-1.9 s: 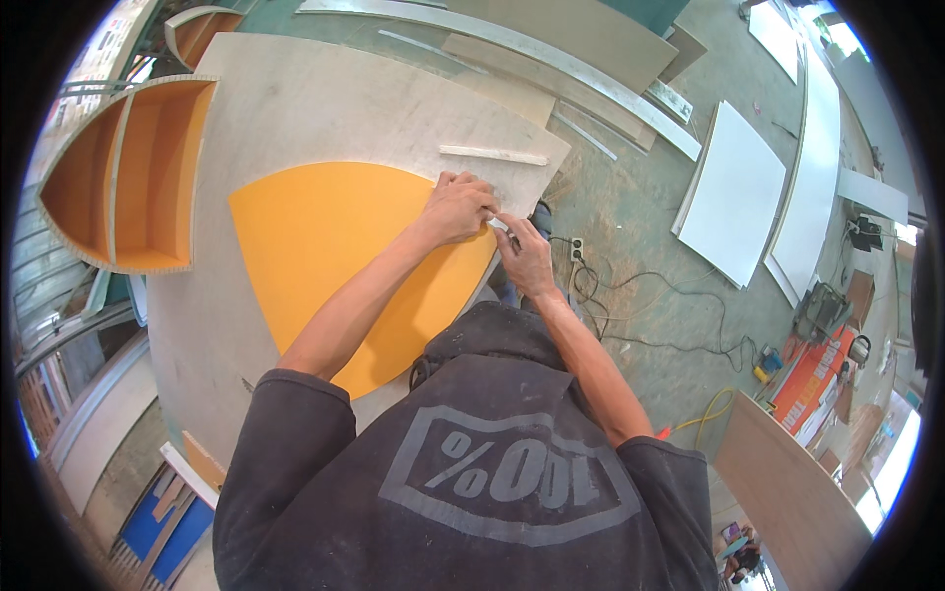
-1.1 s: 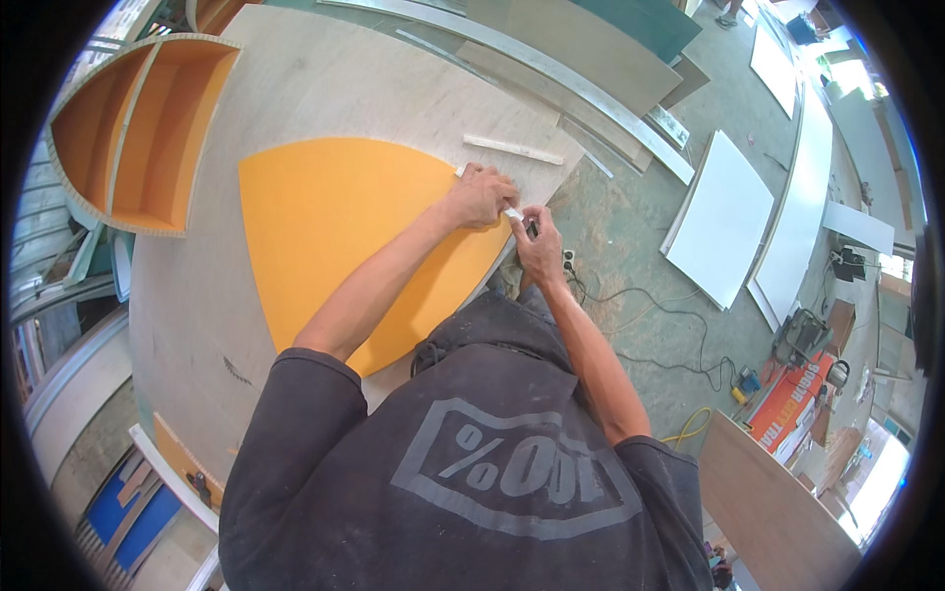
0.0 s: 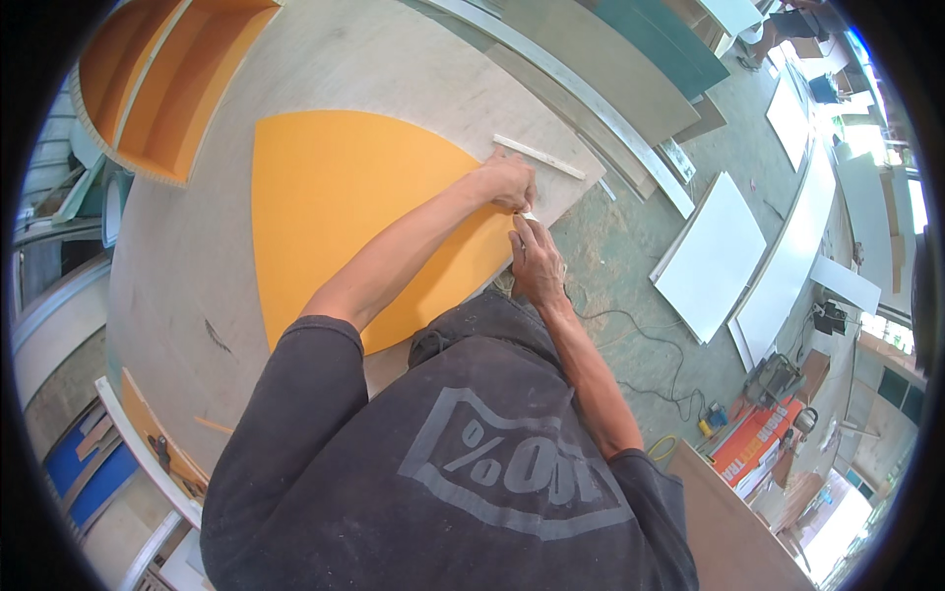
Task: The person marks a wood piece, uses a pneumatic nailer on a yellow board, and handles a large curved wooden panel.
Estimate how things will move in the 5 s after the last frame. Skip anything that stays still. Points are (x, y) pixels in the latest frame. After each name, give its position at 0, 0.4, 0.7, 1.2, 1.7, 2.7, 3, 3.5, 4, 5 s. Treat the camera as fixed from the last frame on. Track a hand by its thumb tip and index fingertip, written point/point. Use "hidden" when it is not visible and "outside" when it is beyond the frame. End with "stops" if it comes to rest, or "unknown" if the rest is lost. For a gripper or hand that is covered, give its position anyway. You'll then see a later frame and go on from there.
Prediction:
short pale wood block: (520, 207) (521, 210) (516, 201) (479, 211) (518, 224) (520, 236) (522, 232) (519, 230) (519, 232) (506, 253)
dark pencil: (520, 217) (542, 262) (578, 287) (574, 274) (546, 213) (538, 218) (545, 219) (543, 217) (544, 221) (525, 203)
left hand: (520, 212)/(523, 209) (519, 212)/(521, 209) (516, 198)/(516, 194) (475, 205)/(472, 205) (523, 235)/(514, 221) (524, 249)/(520, 238) (529, 247)/(522, 238) (525, 240)/(520, 232) (525, 243)/(521, 233) (531, 251)/(519, 236)
right hand: (513, 236)/(518, 218) (541, 267)/(546, 259) (573, 277)/(573, 281) (566, 273)/(565, 272) (529, 213)/(532, 213) (545, 228)/(531, 222) (544, 224)/(529, 218) (539, 222)/(527, 216) (539, 225)/(527, 218) (518, 200)/(521, 205)

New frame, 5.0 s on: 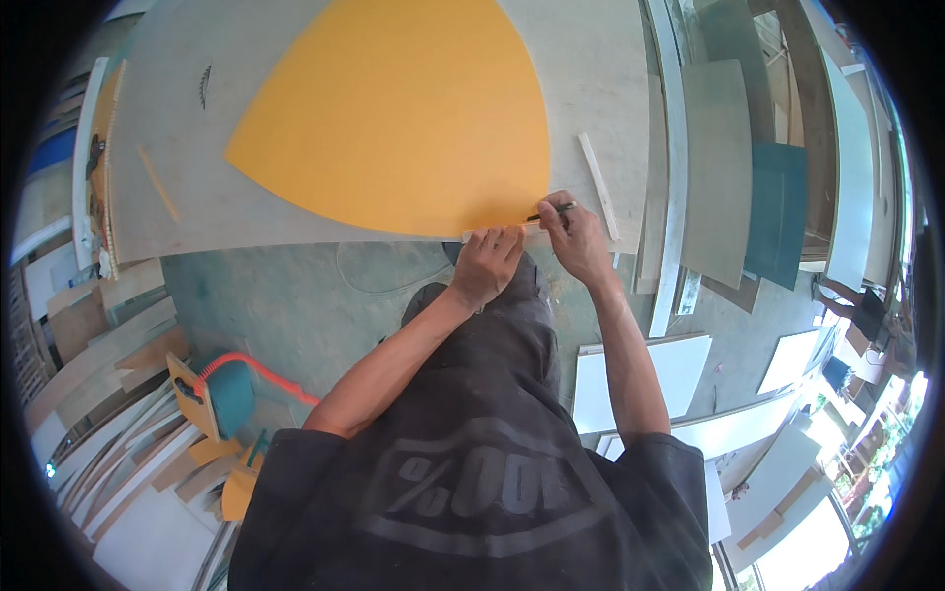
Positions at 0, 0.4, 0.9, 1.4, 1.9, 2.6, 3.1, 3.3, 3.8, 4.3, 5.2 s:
short pale wood block: (493, 232) (491, 234) (509, 232) (453, 305) (415, 303) (370, 302) (328, 307) (315, 310) (232, 344) (220, 351) (152, 295)
medium pale wood strip: (600, 185) (600, 185) (600, 185) (600, 185) (600, 185) (589, 150) (348, 311) (339, 314) (249, 342) (231, 351) (153, 292)
dark pencil: (551, 211) (533, 209) (611, 218) (564, 305) (565, 286) (470, 295) (383, 304) (421, 237) (299, 232) (238, 250) (173, 188)
left hand: (514, 250)/(518, 230) (520, 251)/(521, 236) (518, 246)/(520, 234) (441, 307)/(448, 301) (395, 305)/(392, 293) (377, 303)/(386, 299) (350, 288)/(360, 291) (346, 292)/(354, 296) (256, 325)/(262, 325) (238, 332)/(242, 332) (168, 281)/(174, 283)
right hand: (548, 203)/(546, 208) (525, 206)/(529, 209) (601, 205)/(603, 216) (557, 298)/(562, 304) (555, 284)/(563, 285) (580, 177)/(577, 180) (379, 314)/(385, 292) (412, 244)/(422, 247) (293, 240)/(304, 232) (234, 262)/(252, 253) (169, 198)/(181, 188)

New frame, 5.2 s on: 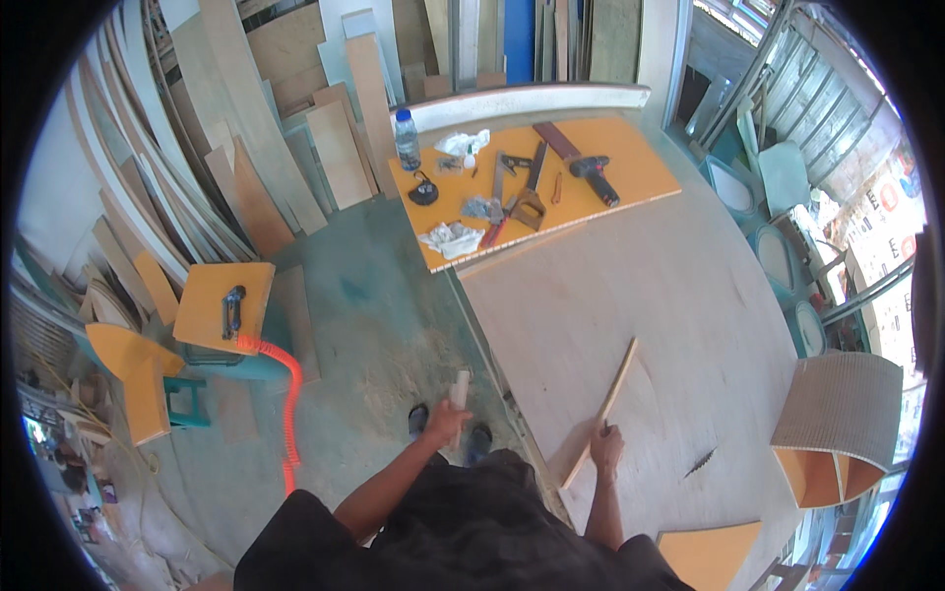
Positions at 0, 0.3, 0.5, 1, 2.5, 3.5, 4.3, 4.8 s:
short pale wood block: (453, 400) (486, 361) (515, 326) stops
medium pale wood strip: (459, 405) (508, 335) (524, 323) stops
dark pencil: (604, 428) (580, 408) (580, 399) (573, 346) hidden hidden (574, 323) (577, 324)
long thin wooden stick: (602, 414) (577, 396) (576, 389) (565, 332) (530, 316) stops
left hand: (469, 411)/(460, 409) (522, 353)/(508, 338) (511, 338)/(492, 311) (355, 474)/(353, 482) (429, 521)/(405, 531) (271, 445)/(275, 409) unknown
right hand: (593, 423)/(602, 435) (567, 406)/(575, 416) (570, 397)/(579, 406) (556, 344)/(569, 350) (580, 311)/(593, 318) (584, 309)/(597, 310) (561, 313)/(571, 323) (563, 315)/(576, 324)

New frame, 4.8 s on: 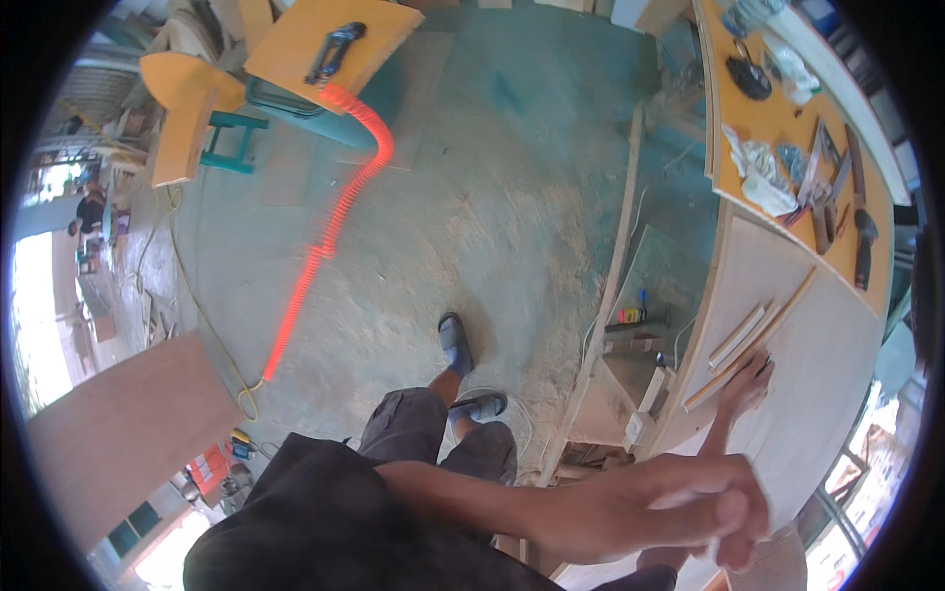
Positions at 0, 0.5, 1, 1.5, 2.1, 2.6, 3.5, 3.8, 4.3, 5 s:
blue pneumatic nail gun: (335, 52) (335, 52) (335, 52) (335, 52) (335, 52) (335, 52) (335, 52) (335, 52) (335, 52) (300, 85)
right hand: (767, 349)/(759, 357) (767, 334)/(766, 341) (764, 315)/(763, 322) (742, 322)/(757, 308) (502, 219)/(513, 213) (556, 158)/(568, 158) (519, 17)/(526, 22) (463, 29)/(474, 30) (348, 63)/(367, 69) (310, 82)/(322, 81)

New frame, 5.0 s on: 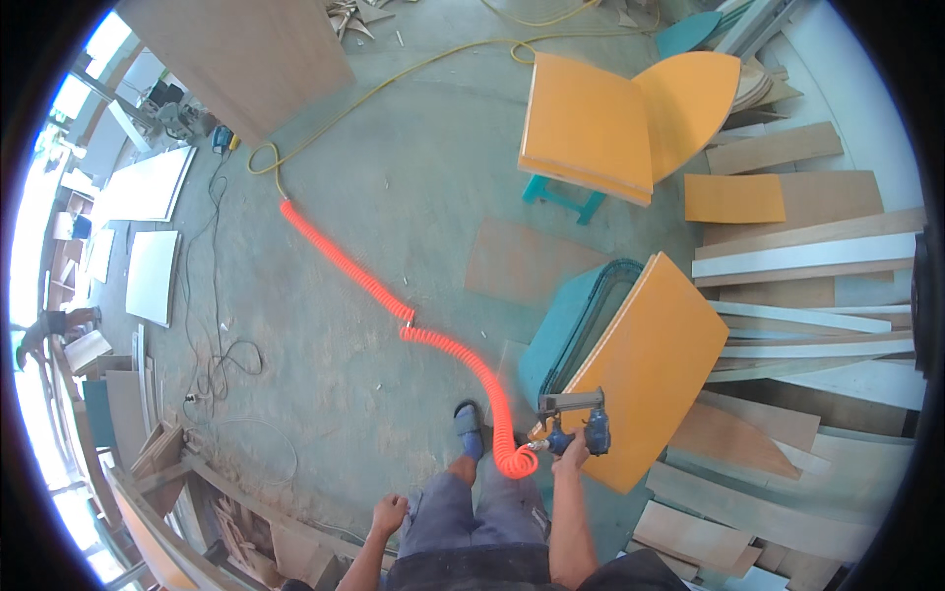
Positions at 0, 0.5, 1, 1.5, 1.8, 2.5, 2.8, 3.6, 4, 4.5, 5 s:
blue pneumatic nail gun: (574, 423) (601, 232) (592, 137) stops
orange coiled air hose: (408, 324) (407, 313) (413, 302) (430, 315) stops
yellow rectangular panel with grooved back: (644, 371) (644, 371) (644, 371) (644, 371) (644, 371) (644, 371) (644, 371) (626, 378) (616, 380) (628, 389) (639, 522)
left hand: (404, 499)/(404, 504) (392, 485)/(388, 497) (402, 428)/(394, 449) (360, 394)/(348, 413) (367, 350)/(356, 369) (448, 354)/(445, 365) (481, 375)/(479, 381) (534, 377)/(509, 374) (527, 359)/(510, 360) (609, 318)/(604, 331) (688, 470)/(672, 472)
right hand: (576, 426)/(574, 428) (610, 234)/(612, 243) (600, 140)/(603, 155) (609, 157)/(600, 175) (568, 303)/(561, 313) (522, 466)/(516, 466) (602, 475)/(599, 478) (605, 470)/(608, 478) (610, 472)/(589, 474) (646, 492)/(622, 501) outside

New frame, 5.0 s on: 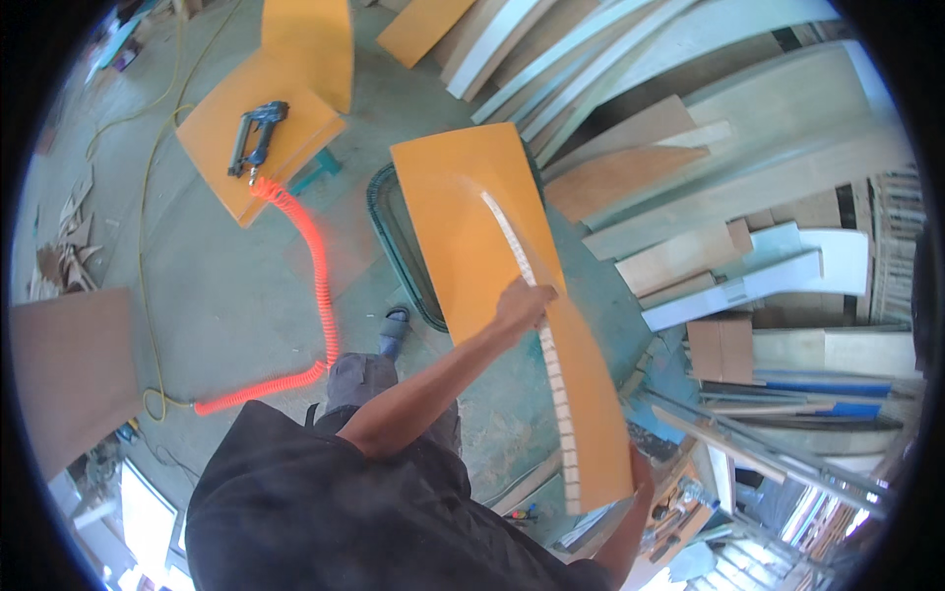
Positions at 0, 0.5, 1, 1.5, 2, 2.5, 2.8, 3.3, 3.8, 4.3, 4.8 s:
yellow rectangular panel with grooved back: (564, 355) (542, 559) (458, 563) (507, 587) outside (518, 590) (502, 582) (498, 590) outside outside outside
left hand: (552, 293)/(547, 300) (564, 539)/(556, 523) (500, 590)/(504, 573) (504, 590)/(514, 575) (546, 529)/(532, 529) (539, 548)/(527, 544) (526, 535)/(519, 525) (510, 557)/(502, 547) outside outside outside
right hand: (630, 443)/(620, 457) outside/(427, 581) (372, 552)/(358, 537) outside/(483, 588) outside outside outside outside outside outside outside

